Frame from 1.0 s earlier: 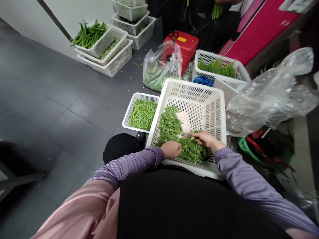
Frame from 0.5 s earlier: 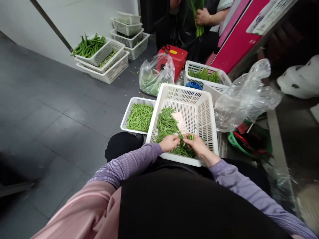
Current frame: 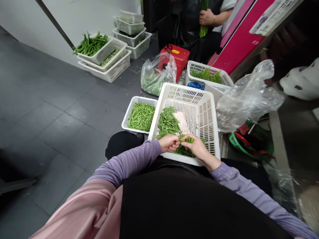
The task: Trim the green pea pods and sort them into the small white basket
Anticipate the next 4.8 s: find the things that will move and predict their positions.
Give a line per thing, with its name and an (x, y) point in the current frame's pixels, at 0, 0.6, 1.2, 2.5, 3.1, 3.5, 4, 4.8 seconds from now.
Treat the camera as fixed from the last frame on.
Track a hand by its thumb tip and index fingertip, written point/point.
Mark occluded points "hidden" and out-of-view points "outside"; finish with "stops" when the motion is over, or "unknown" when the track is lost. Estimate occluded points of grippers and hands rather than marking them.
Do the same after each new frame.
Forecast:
handful of green pea pods: (188, 140) (192, 137) (188, 137) (190, 146) (192, 146) (188, 134) (188, 139) (188, 145)
left hand: (180, 143)/(176, 144) (181, 143)/(183, 147) (178, 138)/(176, 142) (182, 146)/(180, 148) (183, 147)/(181, 147) (181, 136)/(182, 142) (174, 148)/(175, 147) (182, 146)/(181, 146)
right hand: (181, 142)/(183, 140) (185, 137)/(188, 136) (184, 135)/(186, 138) (184, 140)/(188, 141) (187, 147)/(187, 149) (183, 134)/(185, 137) (173, 130)/(172, 129) (181, 138)/(184, 138)

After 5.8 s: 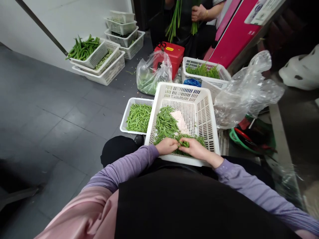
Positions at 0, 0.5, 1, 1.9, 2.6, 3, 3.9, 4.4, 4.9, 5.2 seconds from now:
handful of green pea pods: (184, 144) (186, 121) (186, 130) (192, 137) (192, 126) (179, 123) (187, 138) (191, 137) (184, 141) (179, 137)
left hand: (177, 146)/(175, 150) (171, 150)/(174, 146) (175, 133)/(176, 138) (178, 145)/(176, 149) (173, 149)/(175, 148) (174, 149)/(175, 150) (176, 142)/(176, 145) (179, 144)/(178, 148) (175, 137)/(174, 142) (171, 132)/(172, 136)
right hand: (179, 148)/(179, 146) (181, 122)/(182, 122) (181, 132)/(181, 131) (186, 137)/(186, 133) (188, 120)/(189, 122) (176, 125)/(178, 126) (180, 140)/(181, 139) (184, 136)/(184, 133) (177, 136)/(178, 138) (174, 131)/(175, 133)

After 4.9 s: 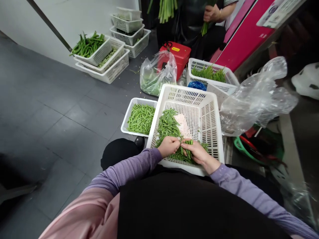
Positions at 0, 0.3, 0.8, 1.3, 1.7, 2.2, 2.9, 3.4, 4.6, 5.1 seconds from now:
handful of green pea pods: (188, 149) (183, 144) (187, 145) (186, 129) (192, 142) (194, 158) (193, 156) (193, 128) hidden hidden
left hand: (179, 144)/(177, 149) (174, 138)/(175, 143) (179, 146)/(178, 151) (175, 153)/(174, 153) (180, 148)/(177, 148) (184, 156)/(183, 155) (182, 159)/(180, 159) (175, 155)/(174, 157) (176, 155)/(173, 157) (188, 154)/(186, 154)
right hand: (182, 144)/(181, 144) (178, 138)/(179, 139) (180, 147)/(180, 147) (181, 131)/(185, 131) (185, 137)/(187, 139) (187, 151)/(189, 151) (190, 164)/(190, 160) (192, 119)/(191, 123) (180, 138)/(179, 136) (187, 149)/(192, 150)

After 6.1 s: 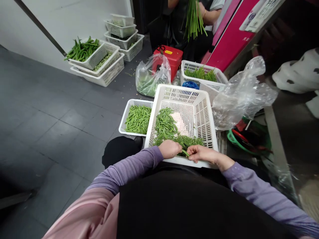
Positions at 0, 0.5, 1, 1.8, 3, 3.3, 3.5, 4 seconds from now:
handful of green pea pods: (186, 153) (183, 133) (184, 135) (186, 140) (190, 129) (190, 132) (189, 134) (188, 139)
left hand: (182, 151)/(179, 151) (179, 139)/(178, 145) (174, 147)/(171, 150) (177, 142)/(174, 145) (176, 147)/(174, 150) (174, 150)/(176, 148) (174, 148)/(174, 150) (180, 137)/(179, 141)
right hand: (188, 158)/(190, 155) (185, 125)/(183, 129) (177, 131)/(178, 130) (179, 145)/(181, 141) (188, 123)/(190, 127) (175, 124)/(175, 124) (177, 128)/(177, 128) (186, 142)/(184, 141)

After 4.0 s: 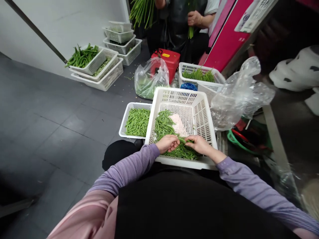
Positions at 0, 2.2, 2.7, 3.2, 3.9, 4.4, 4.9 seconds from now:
handful of green pea pods: (187, 141) hidden (188, 146) (185, 147) (182, 153) (189, 129) (184, 138)
left hand: (179, 139)/(178, 143) (182, 150)/(181, 154) (177, 146)/(177, 147) (175, 146)/(174, 148) (178, 152)/(174, 156) (172, 151)/(174, 152) (176, 145)/(174, 148)

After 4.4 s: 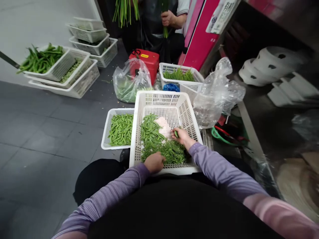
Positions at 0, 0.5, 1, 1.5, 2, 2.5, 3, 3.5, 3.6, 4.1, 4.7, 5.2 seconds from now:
handful of green pea pods: (176, 134) (172, 144) (174, 160) (183, 167) (181, 163) (174, 141) (167, 135) (175, 157) (175, 159) (184, 167) (183, 161) (184, 162)
left hand: (161, 161)/(163, 161) (164, 154)/(163, 157) (168, 160)/(168, 160) (153, 147)/(154, 145) (171, 167)/(164, 165) (164, 149)/(164, 157) (160, 153)/(160, 156) (169, 159)/(168, 161) (168, 161)/(167, 163) (161, 154)/(163, 145) (168, 157)/(166, 155) (167, 155)/(168, 156)
right hand: (171, 129)/(172, 132) (165, 141)/(169, 143) (167, 151)/(173, 154) (173, 163)/(179, 164) (178, 170)/(181, 171) (168, 137)/(168, 141) (162, 138)/(164, 139) (168, 152)/(171, 154) (168, 155)/(172, 157) (178, 164)/(179, 167) (176, 157)/(178, 159) (176, 158)/(178, 161)

